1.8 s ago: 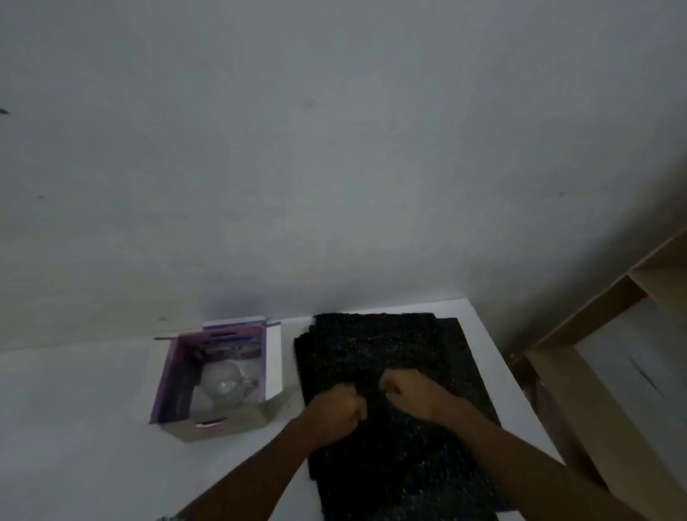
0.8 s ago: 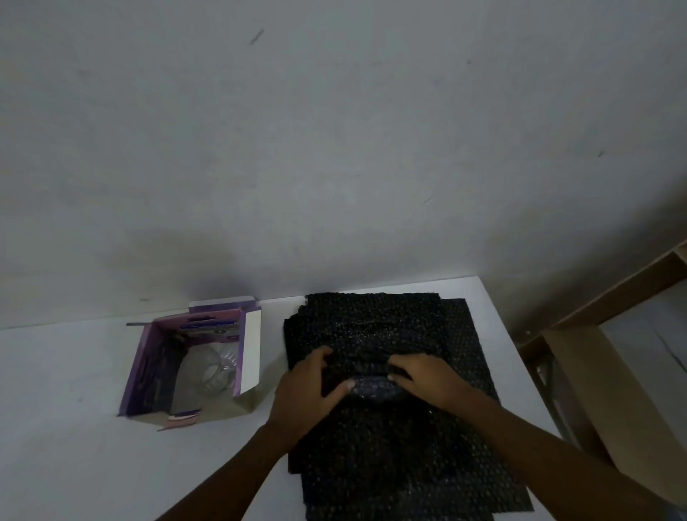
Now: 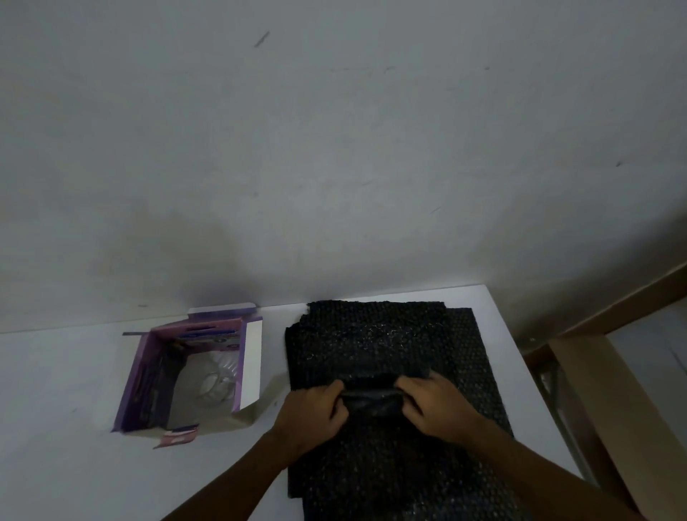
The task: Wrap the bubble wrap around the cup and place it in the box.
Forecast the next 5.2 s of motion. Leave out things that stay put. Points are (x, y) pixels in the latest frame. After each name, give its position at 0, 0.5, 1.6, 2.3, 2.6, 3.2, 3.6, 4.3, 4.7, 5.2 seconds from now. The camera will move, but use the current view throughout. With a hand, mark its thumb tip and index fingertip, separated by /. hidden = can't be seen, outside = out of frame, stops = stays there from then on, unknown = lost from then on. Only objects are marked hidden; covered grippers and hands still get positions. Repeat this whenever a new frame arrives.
black bubble wrap sheet: (371, 397) (373, 410) (165, 414) (176, 419) (182, 418) (163, 410) stops
black bubble wrap sheet: hidden hidden (369, 390) (369, 390) (369, 390) (369, 390) (371, 419) (366, 397) (370, 409) (365, 390)
left hand: (341, 399)/(339, 398) (341, 446)/(345, 422) (124, 435)/(115, 433) unknown
right hand: (404, 402)/(399, 394) (385, 434)/(394, 396) (182, 421)/(213, 418) (193, 422)/(207, 419) (221, 356)/(215, 371) (319, 372)/(313, 375) (382, 495)/(387, 460) (386, 373)/(386, 360) (392, 425)/(387, 415) (368, 406)/(382, 376)

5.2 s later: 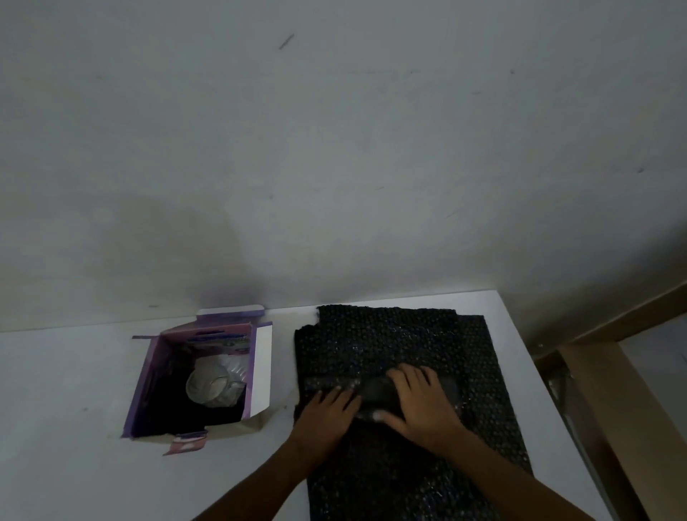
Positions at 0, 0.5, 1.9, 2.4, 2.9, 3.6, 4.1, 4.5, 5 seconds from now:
black bubble wrap sheet: (376, 395) (330, 311) hidden (216, 354) (207, 356) stops
black bubble wrap sheet: hidden (386, 403) (386, 403) (386, 403) (386, 403) (385, 415) (386, 417) (384, 423) (384, 434)
left hand: (343, 457)/(350, 418) (283, 333)/(304, 310) unknown
right hand: (379, 412)/(392, 381) (371, 331)/(362, 303) unknown

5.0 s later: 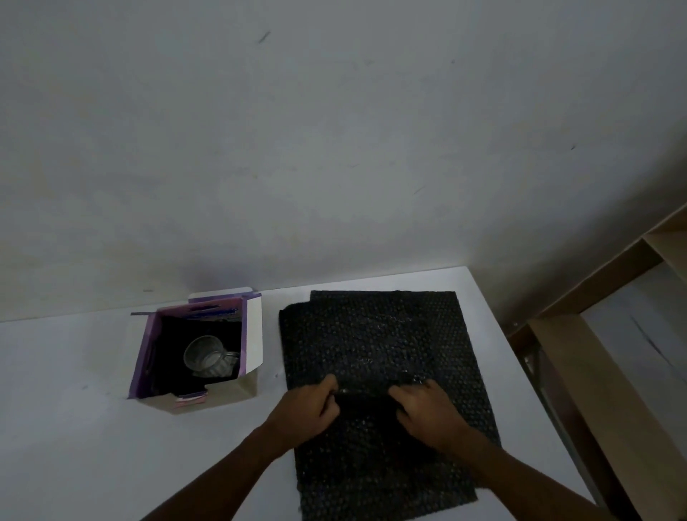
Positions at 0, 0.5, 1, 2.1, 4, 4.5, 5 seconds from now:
black bubble wrap sheet: (367, 391) (352, 363) (356, 374) (305, 275) (199, 379) stops
left hand: (335, 396)/(334, 394) (336, 417)/(340, 386) (330, 376)/(330, 375) (251, 296)/(270, 277) (167, 368)/(168, 356) (147, 403)/(155, 380) (171, 384)/(165, 365)
right hand: (398, 413)/(393, 399) (374, 344)/(379, 333) (380, 375)/(378, 367) (334, 301)/(329, 273) (229, 358)/(236, 349) (202, 376)/(218, 372) (213, 392)/(228, 394)

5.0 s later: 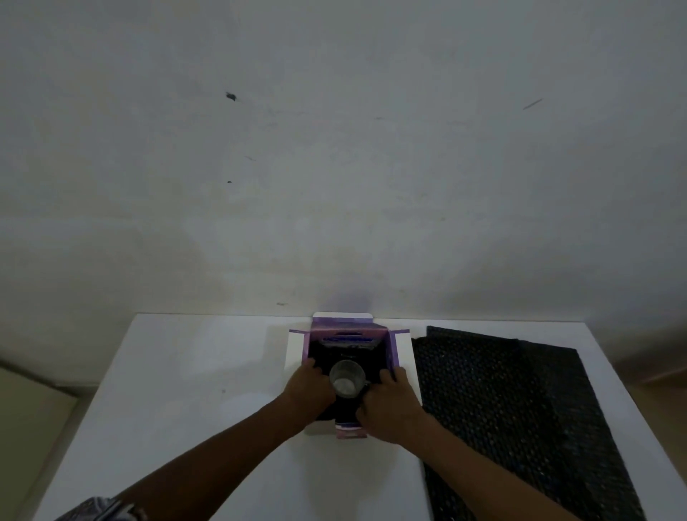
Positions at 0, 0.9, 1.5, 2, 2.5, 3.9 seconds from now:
black bubble wrap sheet: (492, 424) (492, 424) (492, 424) (490, 452) (492, 424) (470, 415)
left hand: (330, 409)/(322, 388) (327, 415)/(329, 396) (485, 450)/(488, 447) (500, 504)/(495, 498) (491, 442)/(488, 425) (478, 445)/(472, 418)
right hand: (371, 425)/(382, 429) (379, 428)/(385, 425) (512, 411)/(497, 400) outside/(529, 500) (520, 409)/(515, 403) (518, 442)/(498, 411)

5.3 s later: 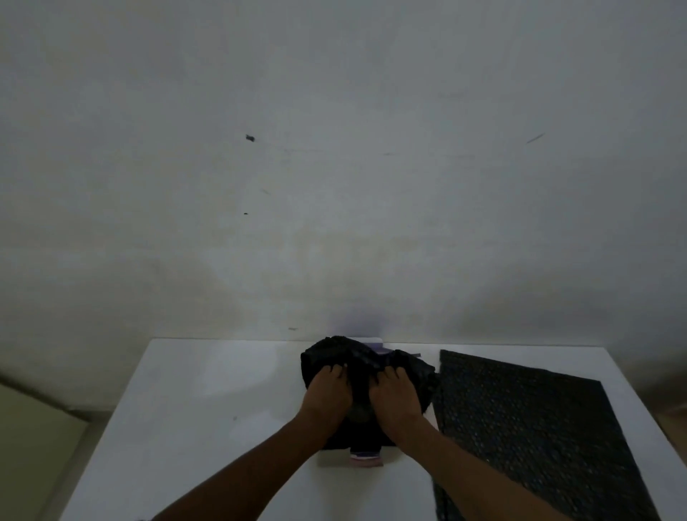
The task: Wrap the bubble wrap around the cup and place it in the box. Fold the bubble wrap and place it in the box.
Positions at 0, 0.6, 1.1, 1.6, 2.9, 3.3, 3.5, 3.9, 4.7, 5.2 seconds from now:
black bubble wrap sheet: (363, 363) (365, 372) (370, 379) (369, 377) (358, 378) stops
black bubble wrap sheet: (537, 440) (537, 440) (537, 440) (537, 440) (537, 440) (537, 440) (537, 440) (537, 440) (524, 477) (521, 504)
left hand: (345, 388)/(346, 370) (349, 380)/(350, 374) (351, 375)/(352, 362) (347, 377)/(346, 366) (346, 377)/(341, 358) (337, 405)/(343, 379) (355, 417)/(354, 377) (342, 416)/(336, 392) outside (527, 507)/(520, 503)
right hand: (379, 398)/(377, 384) (377, 392)/(378, 381) (388, 407)/(387, 391) (412, 421)/(410, 404) (380, 403)/(379, 374) (389, 406)/(383, 394) (390, 460)/(399, 447) (382, 422)/(388, 431) outside outside

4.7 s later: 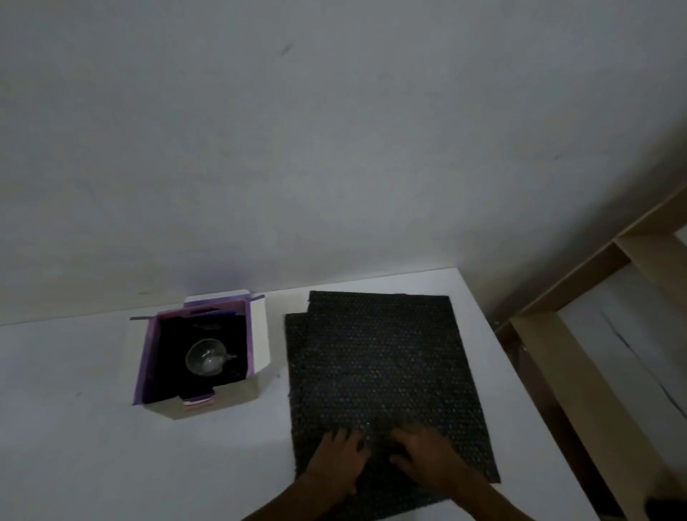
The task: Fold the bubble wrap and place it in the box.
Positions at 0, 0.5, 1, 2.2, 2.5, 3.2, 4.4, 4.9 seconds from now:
black bubble wrap sheet: (386, 387) (382, 408) (372, 355) (367, 399) (368, 397) (243, 297) (224, 344) (228, 349)
left hand: (346, 481)/(360, 441) (351, 407)/(349, 405) (350, 398)/(357, 370) (339, 439)/(345, 391) (337, 391)/(343, 383) (177, 347)/(197, 317) (191, 359)/(190, 353) (191, 370)/(192, 361)
right hand: (391, 456)/(391, 440) (416, 418)/(418, 417) (395, 342)/(403, 308) (382, 383)/(388, 341) (381, 438)/(375, 371) (263, 322)/(242, 293) (192, 374)/(193, 350) (251, 373)/(245, 361)

